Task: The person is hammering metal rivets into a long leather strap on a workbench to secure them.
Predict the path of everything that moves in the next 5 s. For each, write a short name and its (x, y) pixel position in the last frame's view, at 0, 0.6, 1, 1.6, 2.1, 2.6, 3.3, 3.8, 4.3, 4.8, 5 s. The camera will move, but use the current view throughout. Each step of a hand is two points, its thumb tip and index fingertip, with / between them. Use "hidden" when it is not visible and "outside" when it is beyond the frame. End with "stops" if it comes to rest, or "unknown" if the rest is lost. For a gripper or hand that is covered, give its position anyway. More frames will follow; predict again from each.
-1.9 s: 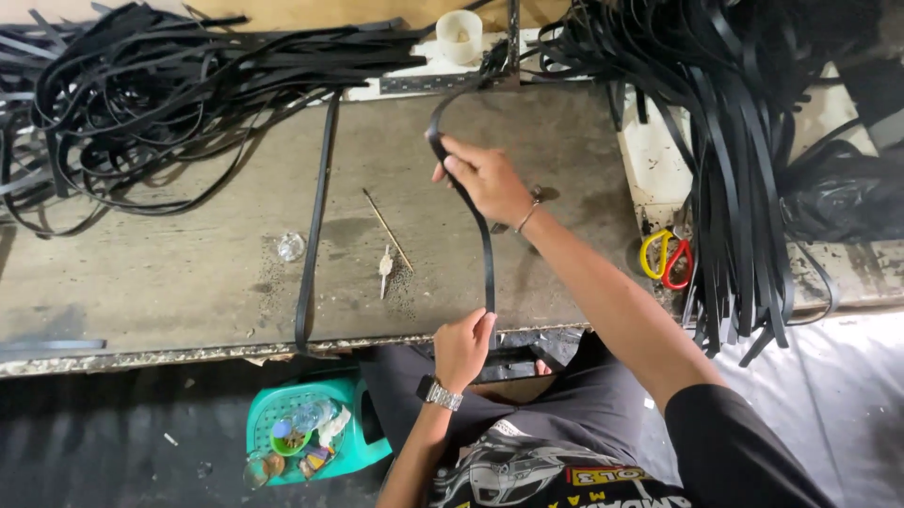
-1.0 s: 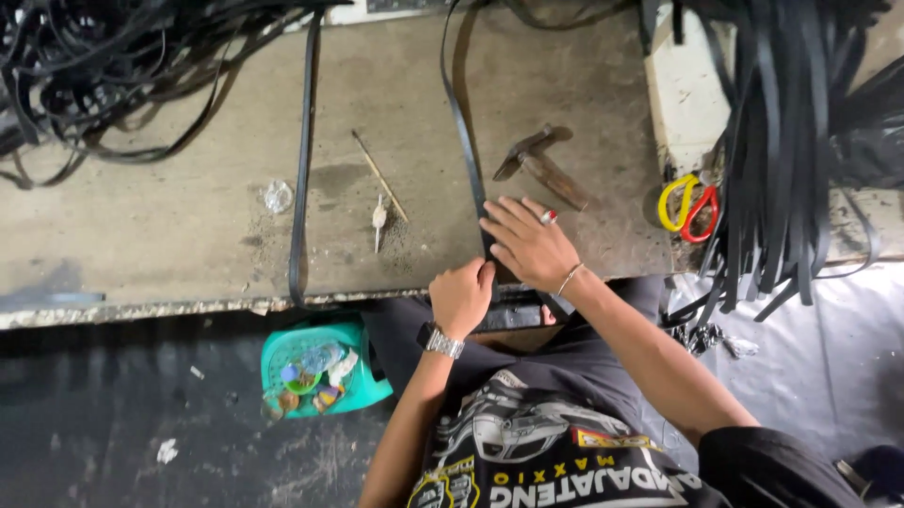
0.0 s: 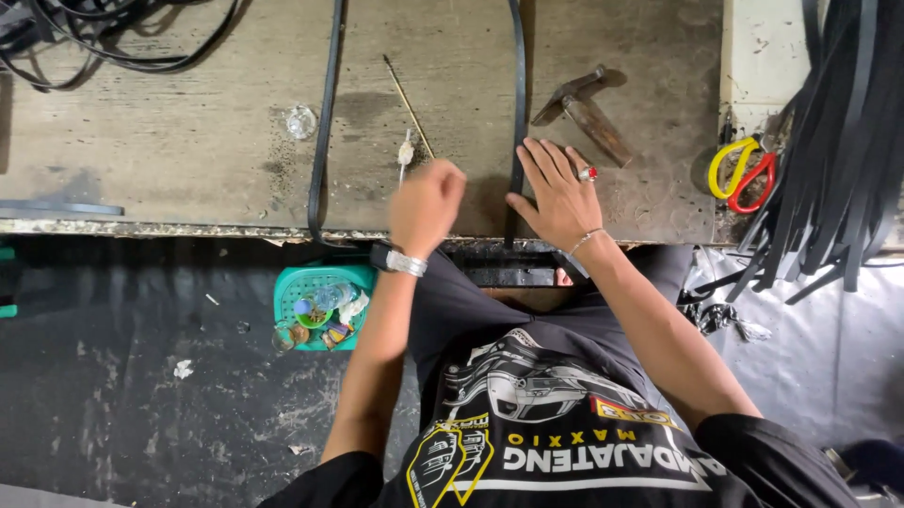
metal punch with white wrapped grip: (405, 152) (435, 140) (502, 141) (498, 144) (502, 144) (503, 144) (506, 148) (506, 148) (517, 152) stops
left hand: (463, 176)/(464, 184) (437, 135)/(433, 127) (505, 143)/(503, 125) (491, 145)/(501, 125) (503, 145)/(509, 132) (506, 148)/(511, 134) (509, 151)/(514, 135) (510, 154)/(514, 136) (522, 160)/(525, 143) stops
right hand: (507, 198)/(519, 150) (502, 209)/(510, 151) (501, 211)/(516, 147) (501, 210)/(516, 146) (504, 208)/(517, 149) (504, 210)/(516, 149) (505, 210)/(516, 148) (505, 210)/(517, 148) (519, 180)/(531, 163) (586, 137)/(609, 138) (579, 149)/(597, 166)

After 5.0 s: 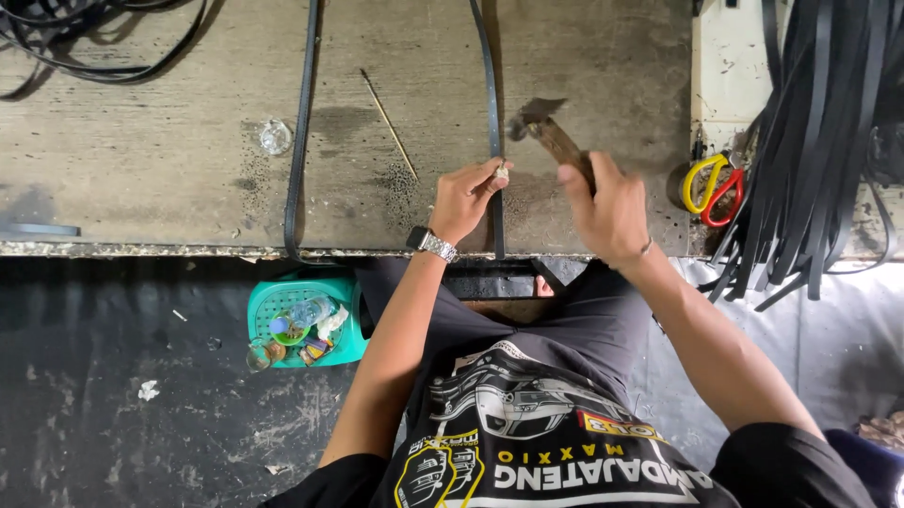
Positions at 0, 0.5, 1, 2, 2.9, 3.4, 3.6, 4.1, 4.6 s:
metal punch with white wrapped grip: (501, 172) (503, 176) (500, 170) (482, 156) (498, 166) (496, 165) (498, 166) (486, 157) (483, 156)
wooden-handled hammer: (555, 140) (539, 168) (597, 118) (605, 124) (608, 115) (557, 140) (588, 119) (599, 125) (599, 125)
left hand: (505, 180)/(503, 162) (506, 181)/(506, 163) (509, 177)/(505, 158) (487, 160)/(486, 144) (506, 172)/(503, 154) (502, 173)/(498, 152) (503, 172)/(497, 151) (492, 165)/(489, 145) (488, 163)/(487, 143)
right hand: (563, 167)/(580, 182) (546, 197)/(573, 210) (589, 157)/(604, 122) (488, 208)/(495, 165) (605, 139)/(631, 133) (561, 168)/(576, 169) (585, 138)/(606, 127) (489, 196)/(498, 162) (489, 201)/(497, 161)

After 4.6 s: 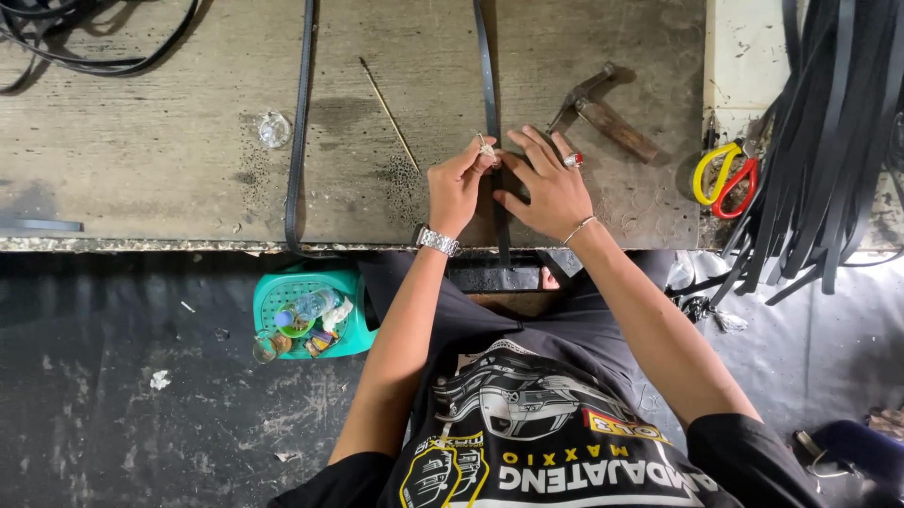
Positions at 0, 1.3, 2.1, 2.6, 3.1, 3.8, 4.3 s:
metal punch with white wrapped grip: (486, 150) (501, 162) (496, 161) (478, 152) (484, 153) (486, 154) (499, 162)
wooden-handled hammer: (607, 117) (562, 146) (618, 120) (618, 120) (618, 120) (618, 120) (612, 110)
left hand: (490, 156)/(490, 136) (507, 169)/(503, 150) (503, 169)/(498, 148) (484, 156)/(480, 139) (491, 157)/(487, 139) (491, 160)/(490, 142) (504, 167)/(502, 147)
right hand: (492, 195)/(500, 154) (560, 184)/(578, 175) (509, 182)/(508, 137) (493, 211)/(500, 160) (492, 211)/(501, 161) (493, 211)/(501, 161) (612, 144)/(639, 124)

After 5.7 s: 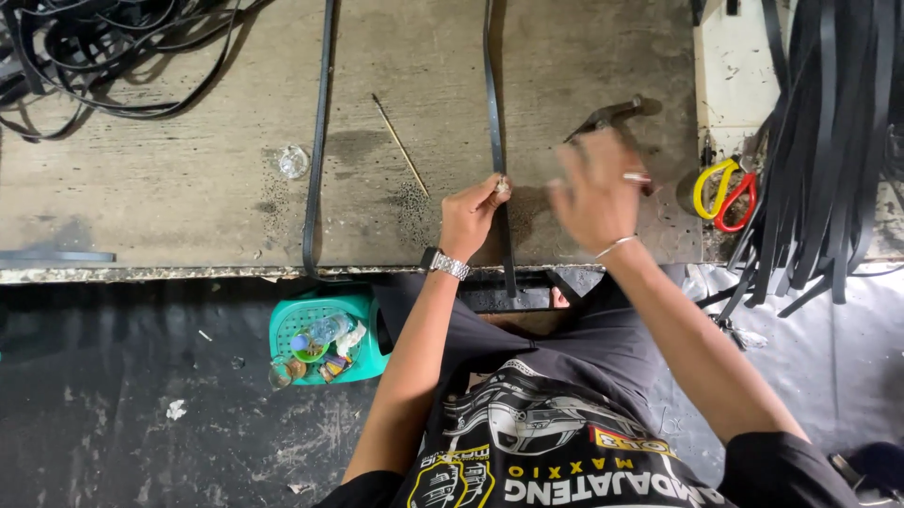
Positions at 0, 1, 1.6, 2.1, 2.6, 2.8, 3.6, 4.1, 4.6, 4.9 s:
metal punch with white wrapped grip: (501, 186) (484, 175) (495, 183) (500, 188) (500, 190) (501, 189) (485, 177) (478, 175) (485, 179) (493, 188)
wooden-handled hammer: (612, 121) (612, 121) (612, 121) (599, 129) (532, 164) (534, 175) (605, 137) stops
left hand: (507, 194)/(504, 177) (490, 178)/(489, 163) (500, 185)/(496, 171) (503, 190)/(500, 174) (505, 193)/(506, 181) (502, 194)/(505, 179) (490, 182)/(492, 167) (480, 177)/(482, 164) (492, 180)/(488, 165) (501, 191)/(498, 174)
right hand: (561, 180)/(563, 151) (501, 225)/(505, 191) (504, 220)/(514, 182) (587, 161)/(617, 138) (540, 203)/(553, 176) (533, 208)/(542, 177) (496, 220)/(499, 176) (493, 232)/(502, 187) (493, 233)/(502, 189) (576, 166)/(613, 128)

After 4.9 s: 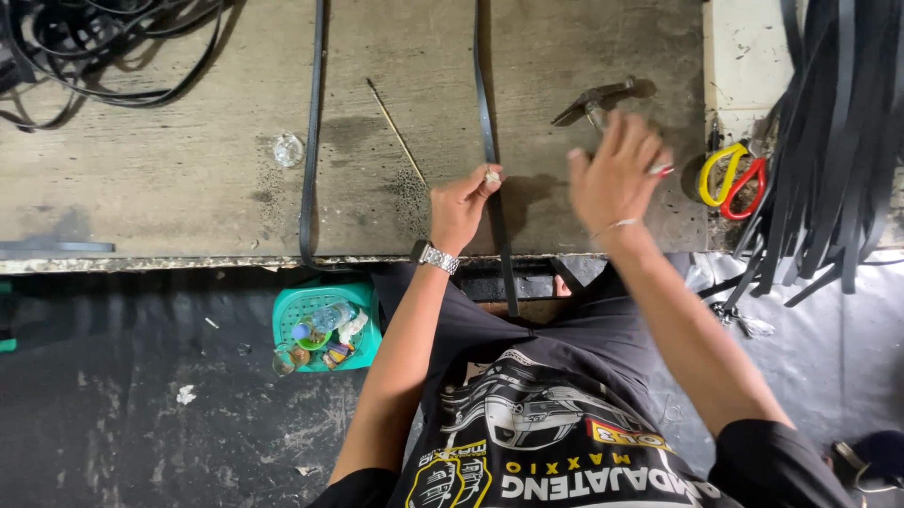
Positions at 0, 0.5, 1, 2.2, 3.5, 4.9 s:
metal punch with white wrapped grip: (492, 178) (496, 180) (495, 178) (472, 169) (480, 173) (491, 185)
wooden-handled hammer: (600, 116) (548, 147) (524, 170) (618, 118) (618, 118) (520, 181)
left hand: (500, 180)/(496, 163) (501, 185)/(501, 168) (498, 182)/(496, 165) (477, 172)/(471, 155) (486, 177)/(483, 161) (495, 189)/(495, 171)
right hand: (578, 154)/(616, 113) (551, 179)/(568, 176) (531, 196)/(552, 196) (490, 228)/(493, 176) (491, 227)/(494, 176) (528, 209)/(554, 198)

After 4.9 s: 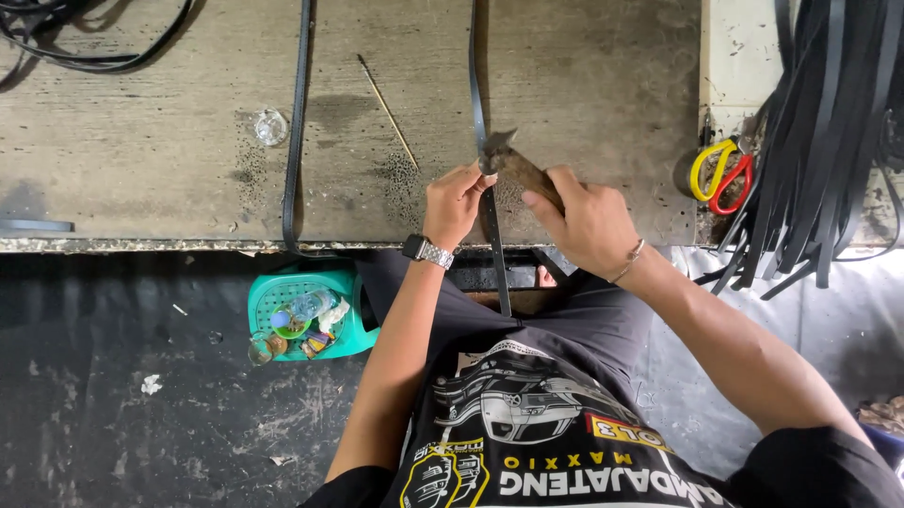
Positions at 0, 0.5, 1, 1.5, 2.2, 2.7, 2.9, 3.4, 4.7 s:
metal punch with white wrapped grip: (487, 172) (491, 172) (489, 170) (443, 154) (468, 160) (470, 160) (471, 160) (476, 162) (486, 170)
wooden-handled hammer: (523, 169) (558, 136) (617, 118) (617, 118) (617, 118) (617, 118) (617, 118) (617, 118) (534, 163)
left hand: (490, 177)/(492, 158) (493, 175)/(494, 161) (494, 174)/(493, 156) (441, 158)/(444, 141) (470, 163)/(469, 146) (477, 164)/(474, 147) (477, 164)/(474, 146) (481, 168)/(480, 152) (492, 177)/(488, 163)
right hand: (528, 199)/(553, 188) (557, 166)/(586, 183) (558, 156)/(574, 119) (491, 211)/(494, 178) (488, 212)/(492, 181) (487, 213)/(493, 182) (487, 213)/(496, 184) (489, 213)/(494, 176) (545, 211)/(570, 218)

